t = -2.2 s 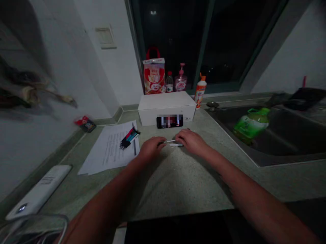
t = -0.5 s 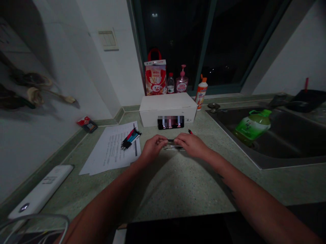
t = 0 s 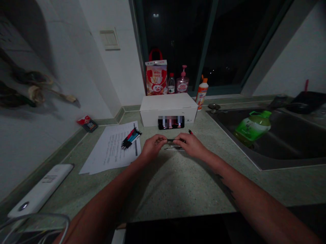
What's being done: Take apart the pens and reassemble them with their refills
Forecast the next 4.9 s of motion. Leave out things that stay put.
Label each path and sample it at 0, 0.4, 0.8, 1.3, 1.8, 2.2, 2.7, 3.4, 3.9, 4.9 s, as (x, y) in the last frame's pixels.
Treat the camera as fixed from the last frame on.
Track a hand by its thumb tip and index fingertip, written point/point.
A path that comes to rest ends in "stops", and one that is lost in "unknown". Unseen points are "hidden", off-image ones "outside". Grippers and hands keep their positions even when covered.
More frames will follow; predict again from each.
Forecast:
black pen grip section: (171, 140) (172, 140) (171, 141) (175, 138) (172, 156) (173, 159) (173, 143) (171, 142) stops
left hand: (166, 141)/(166, 141) (165, 141)/(166, 142) (166, 141)/(166, 142) (166, 141)/(165, 141) (159, 146)/(162, 147) (160, 147)/(162, 145) (168, 144)/(168, 144) (169, 144)/(168, 143) stops
right hand: (174, 141)/(174, 144) (173, 141)/(174, 142) (173, 140)/(173, 144) (175, 141)/(174, 139) (173, 158)/(171, 156) (173, 162)/(172, 157) (173, 146)/(174, 145) (172, 142)/(172, 145) (172, 145)/(171, 139) (173, 144)/(173, 144)

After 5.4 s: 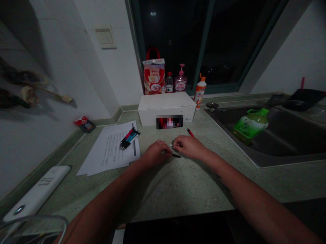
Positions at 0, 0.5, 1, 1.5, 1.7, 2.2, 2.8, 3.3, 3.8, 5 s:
white pen barrel: (172, 145) (172, 145) (172, 145) (172, 145) (173, 145) (175, 146) (173, 145) (176, 138) (177, 138) (177, 135)
black pen grip section: (175, 155) (174, 157) (174, 157) (174, 157) (174, 157) (174, 157) (174, 157) (174, 157) (174, 157) (158, 135)
thin pen refill: (168, 148) (168, 148) (171, 149) (171, 151) (173, 151) (173, 151) (173, 151) (173, 151) (168, 139) (173, 134)
left hand: (170, 155)/(171, 155) (163, 147)/(165, 149) (161, 147)/(163, 150) (164, 151)/(166, 153) (168, 148)/(169, 148) (168, 146)/(169, 148) (168, 145)/(168, 146) (168, 153)/(168, 153) (159, 141)/(159, 142) (157, 137)/(158, 136)
right hand: (175, 147)/(175, 148) (178, 146)/(178, 149) (179, 147)/(180, 149) (176, 150)/(176, 152) (175, 145)/(174, 141) (178, 147)/(179, 146) (173, 147)/(174, 146) (176, 140)/(175, 139) (178, 138)/(175, 138) (180, 137)/(172, 134)

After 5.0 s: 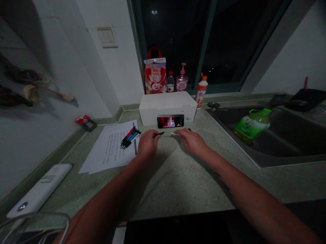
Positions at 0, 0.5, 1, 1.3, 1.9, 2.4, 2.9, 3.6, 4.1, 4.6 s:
white pen barrel: (178, 135) (177, 137) (174, 141) (174, 142) (173, 141) (173, 141) (173, 140) (174, 140) (174, 140) (177, 135)
black pen grip section: (159, 134) (161, 136) (167, 141) (166, 142) (167, 141) (167, 141) (166, 140) (167, 140) (168, 140) (171, 142)
left hand: (158, 136)/(159, 135) (160, 138)/(161, 137) (164, 140)/(166, 141) (165, 144)/(167, 142) (166, 140)/(165, 137) (165, 140)/(164, 138) (165, 139)/(164, 139) (165, 139)/(164, 139) (165, 140)/(164, 140) (171, 147)/(169, 146)
right hand: (181, 136)/(174, 134) (180, 138)/(173, 136) (175, 142)/(169, 140) (175, 143)/(171, 142) (175, 141)/(170, 141) (174, 141)/(170, 141) (175, 141)/(170, 141) (175, 141)/(170, 140) (175, 140)/(172, 141) (176, 133)/(178, 122)

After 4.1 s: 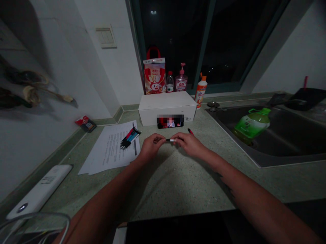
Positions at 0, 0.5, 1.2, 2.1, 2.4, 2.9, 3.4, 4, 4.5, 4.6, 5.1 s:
white pen barrel: (173, 140) (177, 135) (177, 137) (194, 130) stops
black pen grip section: (167, 140) (171, 142) (172, 144) (193, 142) (198, 142) hidden hidden hidden hidden hidden hidden
white pen barrel: hidden hidden hidden hidden hidden hidden hidden (141, 136) (141, 136) (141, 135) (159, 136)
left hand: (164, 140)/(164, 140) (170, 147)/(168, 146) (171, 149)/(170, 148) (168, 145)/(168, 143) (167, 143)/(167, 141) (166, 143)/(167, 142) (139, 135)/(136, 133) (138, 139)/(135, 137) (136, 136)/(137, 137) (137, 136)/(137, 137) (156, 138)/(156, 137)
right hand: (175, 141)/(171, 141) (175, 133)/(177, 122) (175, 134)/(176, 120) (192, 131)/(193, 128) (193, 132)/(196, 130) (193, 134)/(194, 131) (190, 134)/(194, 132) (188, 132)/(191, 130) (182, 136)/(182, 135) (182, 136)/(181, 135) (172, 142)/(170, 136)

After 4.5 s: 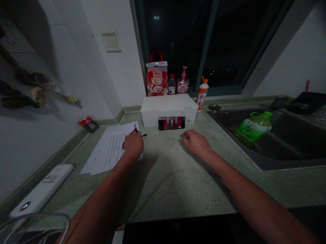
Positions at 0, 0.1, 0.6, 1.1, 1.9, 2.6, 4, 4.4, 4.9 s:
white pen barrel: (143, 136) (143, 135) (160, 137) (172, 141) (174, 143) (176, 143) (178, 141) (177, 145) (180, 141)
black pen grip section: hidden hidden hidden (165, 142) (168, 143) (168, 143) (161, 144) (157, 140) (157, 140)
thin pen refill: hidden hidden hidden hidden hidden hidden (170, 143) (164, 139) (164, 139)
left hand: (138, 137)/(139, 137) (138, 137)/(139, 138) (158, 139)/(157, 138) (165, 142)/(166, 142) (166, 142)/(166, 147) (166, 141)/(166, 146) (164, 145)/(167, 144) (158, 141)/(160, 140) (158, 141)/(161, 140)
right hand: (184, 137)/(183, 136) (183, 137)/(183, 136) (174, 143)/(172, 137) (177, 142)/(174, 143) (175, 143)/(173, 144) (173, 145)/(173, 143) (179, 142)/(176, 142) (179, 146)/(175, 145) (183, 142)/(177, 142)

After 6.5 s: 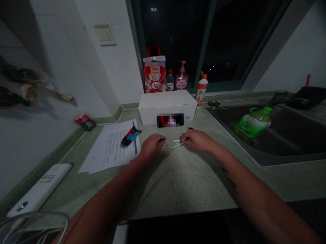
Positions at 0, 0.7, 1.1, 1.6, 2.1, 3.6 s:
black pen grip section: (162, 140) (169, 143) (171, 139) (169, 140) (175, 136) (172, 139)
thin pen refill: (177, 146) (172, 150) stops
left hand: (164, 142)/(166, 141) (171, 145)/(169, 144) (165, 140)/(166, 139) (165, 140)/(166, 139) (163, 139)/(163, 138) (167, 141)/(166, 140)
right hand: (185, 142)/(182, 145) (171, 145)/(170, 144) (173, 141)/(173, 141) (171, 140)/(171, 143) (175, 139)/(174, 137) (173, 141)/(172, 140)

